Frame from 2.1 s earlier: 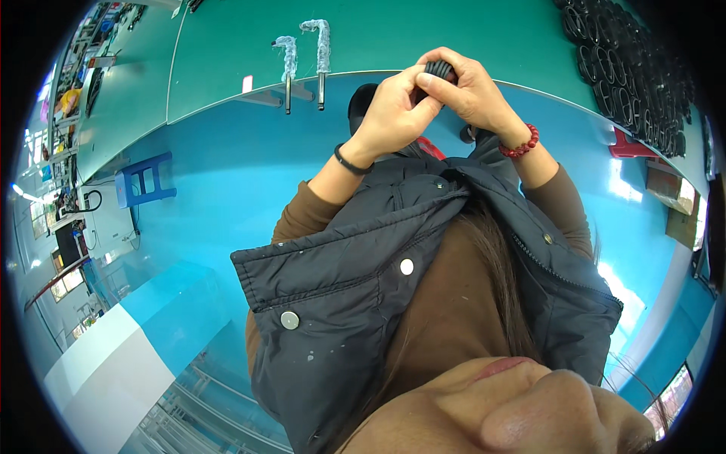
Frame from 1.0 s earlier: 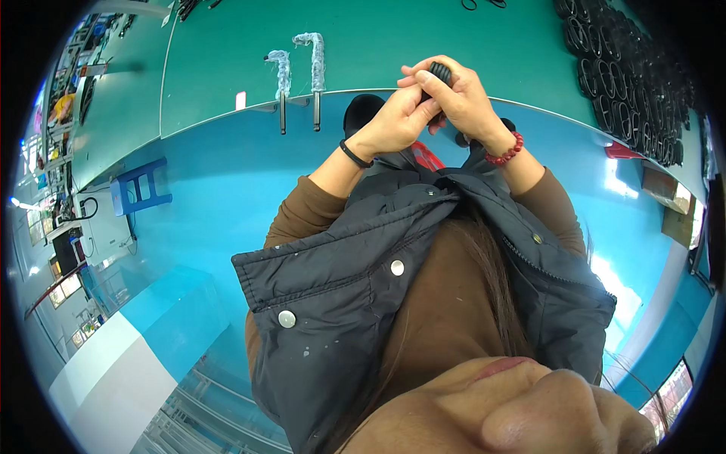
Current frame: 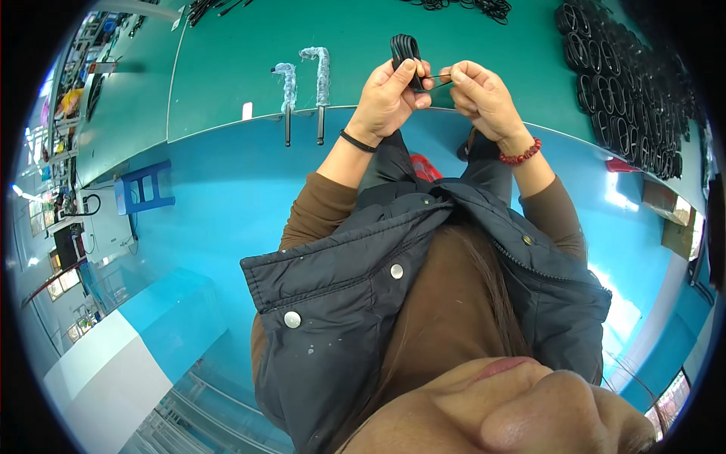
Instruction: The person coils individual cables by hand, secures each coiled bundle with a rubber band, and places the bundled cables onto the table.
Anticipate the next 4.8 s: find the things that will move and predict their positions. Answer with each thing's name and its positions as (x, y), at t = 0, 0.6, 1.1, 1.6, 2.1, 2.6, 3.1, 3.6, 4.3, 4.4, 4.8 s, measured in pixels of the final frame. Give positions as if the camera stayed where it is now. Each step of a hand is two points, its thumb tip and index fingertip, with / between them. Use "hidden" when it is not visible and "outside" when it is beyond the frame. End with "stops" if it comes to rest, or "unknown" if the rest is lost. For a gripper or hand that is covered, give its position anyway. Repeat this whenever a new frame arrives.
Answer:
black cable: (407, 59) (429, 87) (450, 107) (430, 79) (446, 87) (453, 93) (454, 91) (450, 98) (474, 87) (505, 89) (675, 171)
black rubber band: (437, 81) (440, 116) (450, 109) hidden hidden hidden hidden hidden hidden hidden hidden
left hand: (407, 63)/(423, 71) (426, 93)/(439, 106) (449, 120)/(448, 129) (428, 87)/(440, 104) (448, 102)/(463, 107) (440, 90)/(453, 94) (449, 104)/(462, 108) (446, 118)/(458, 119) (466, 116)/(479, 107) (477, 117)/(489, 105) (436, 92)/(441, 87)
right hand: (456, 74)/(451, 82) (455, 125)/(434, 123) (460, 115)/(437, 83) (466, 56)/(443, 51) (441, 83)/(423, 87) (451, 76)/(429, 80) (448, 77)/(430, 81) (448, 86)/(428, 91) (473, 100)/(468, 80) (503, 99)/(501, 78) (671, 166)/(678, 177)

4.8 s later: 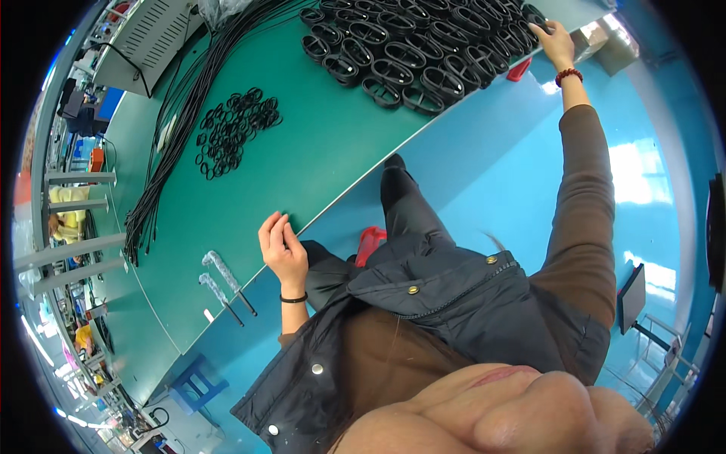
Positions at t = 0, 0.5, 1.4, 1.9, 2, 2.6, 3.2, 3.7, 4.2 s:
black cable: hidden hidden (153, 111) (91, 215) (86, 251) (262, 190) (307, 293) (307, 279) (304, 276)
left hand: (286, 225)/(286, 218) (289, 214)/(286, 209) (120, 166)/(120, 168) (95, 216)/(90, 209) (93, 253)/(92, 246) (288, 317)/(324, 322) (295, 283)/(311, 250) (248, 260)/(252, 227) (276, 279)/(300, 258)
right hand: (530, 24)/(547, 23) (531, 19)/(544, 11) (270, 32)/(253, 13) unknown

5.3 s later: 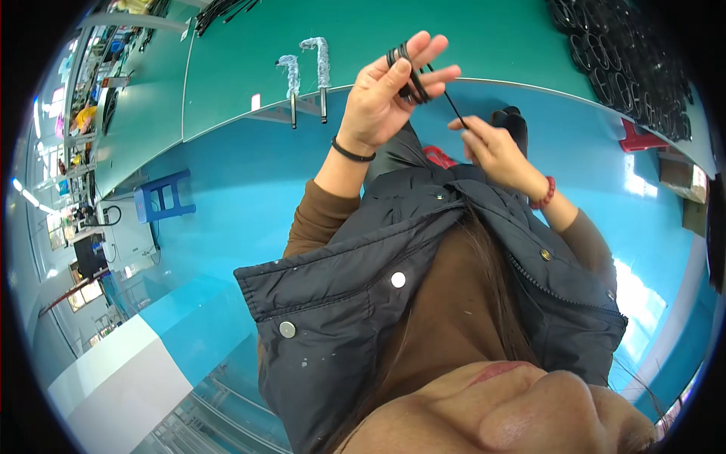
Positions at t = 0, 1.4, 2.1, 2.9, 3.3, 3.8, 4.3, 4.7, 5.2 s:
black cable: (410, 77) (427, 87) (426, 79) (452, 83) (447, 87) (437, 83) (388, 74) (392, 36) (399, 46)
black rubber band: hidden hidden hidden hidden hidden hidden hidden (422, 45) (420, 79)
left hand: (403, 58)/(424, 36) (431, 79)/(441, 61) (432, 80)/(446, 77) (427, 73)/(431, 64) (456, 115)/(464, 109) (444, 107)/(451, 111) (398, 86)/(406, 89) (400, 40)/(414, 50) (396, 48)/(409, 60)
right hand: (465, 133)/(455, 128) (459, 77)/(458, 63) (444, 64)/(425, 55) (439, 62)/(428, 63) (434, 89)/(416, 75) (416, 83)/(403, 77) outside (429, 42)/(426, 48) (435, 77)/(419, 81)

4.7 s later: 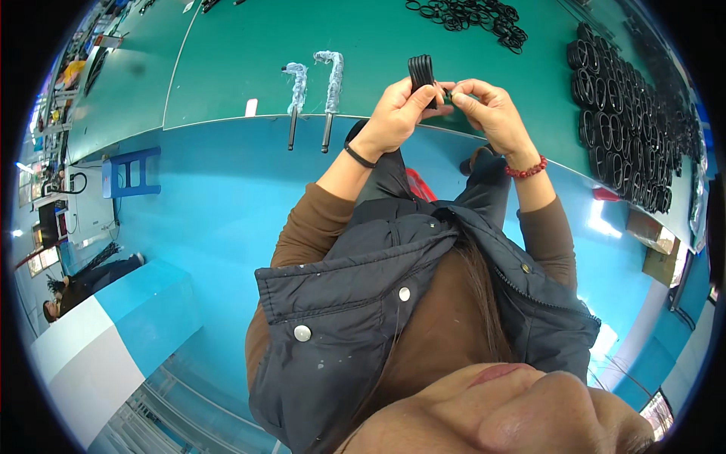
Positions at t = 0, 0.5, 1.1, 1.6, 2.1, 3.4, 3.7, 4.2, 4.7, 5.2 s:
black cable: (422, 79) (427, 93) (451, 133) (423, 97) (453, 117) (614, 146) (662, 202) (664, 198) hidden hidden
black rubber band: (447, 94) (438, 133) (444, 124) hidden hidden hidden hidden hidden hidden hidden
left hand: (429, 87)/(440, 99) (424, 95)/(433, 111) (454, 144)/(449, 152) (425, 106)/(436, 123) (437, 121)/(455, 117) (520, 158)/(529, 130) (486, 132)/(491, 120) (455, 56)/(455, 47) outside unknown
right hand: (456, 94)/(450, 98) (453, 134)/(435, 132) (458, 141)/(439, 108) (497, 92)/(482, 93) (455, 100)/(444, 96) (611, 153)/(614, 139) (655, 195)/(663, 205) (661, 198)/(665, 207) (647, 180)/(650, 176) (642, 184)/(647, 191)

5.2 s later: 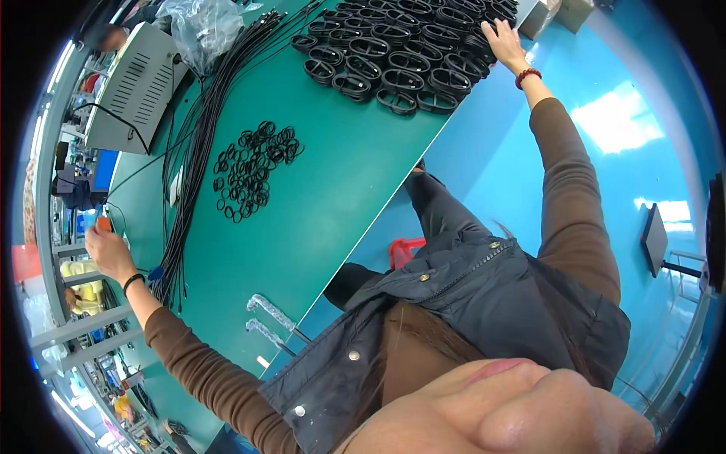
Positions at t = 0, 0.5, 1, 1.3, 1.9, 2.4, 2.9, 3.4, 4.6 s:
black cable: (159, 157) (153, 135) (118, 127) (145, 164) (254, 241) (467, 191) (351, 244) (354, 311) (324, 294)
left hand: (101, 212)/(96, 215) (87, 186)/(83, 194) (65, 178)/(61, 195) (141, 230)/(137, 248) (286, 316)/(293, 309) (385, 334)/(404, 320) (394, 316)/(418, 312) (293, 320)/(301, 281) (302, 302)/(312, 259)
right hand: (492, 27)/(502, 20) (475, 38)/(491, 22) (309, 35)/outside (146, 126)/(152, 105) unknown

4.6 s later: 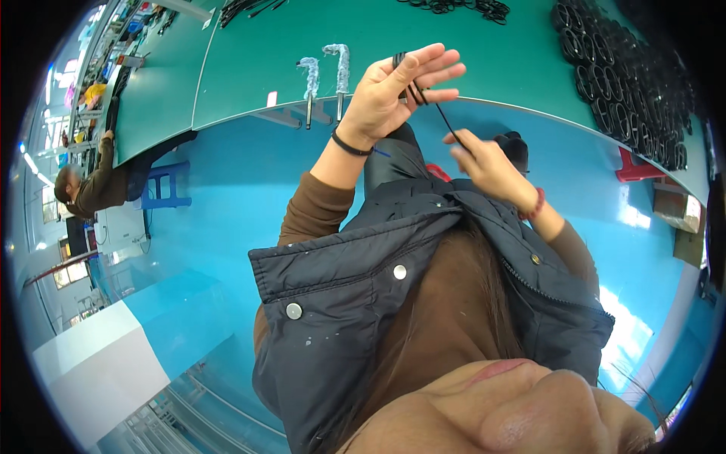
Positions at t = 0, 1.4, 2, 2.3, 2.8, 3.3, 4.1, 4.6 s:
black cable: (415, 87) (408, 83) (425, 92) (398, 76) (437, 93) (451, 91) (463, 90) (434, 69)
left hand: (414, 59)/(448, 54) (408, 61)/(437, 53) (433, 79)/(450, 67) (390, 47)/(412, 43) (449, 90)/(467, 97) (462, 114)/(471, 104) (468, 116)/(471, 117) (441, 80)/(447, 86)
right hand: (455, 145)/(452, 147) (457, 143)/(453, 138) (480, 93)/(468, 87) (482, 120)/(470, 116) (460, 72)/(436, 69) (435, 92)/(430, 96) (445, 88)/(434, 82) (481, 19)/(475, 12)

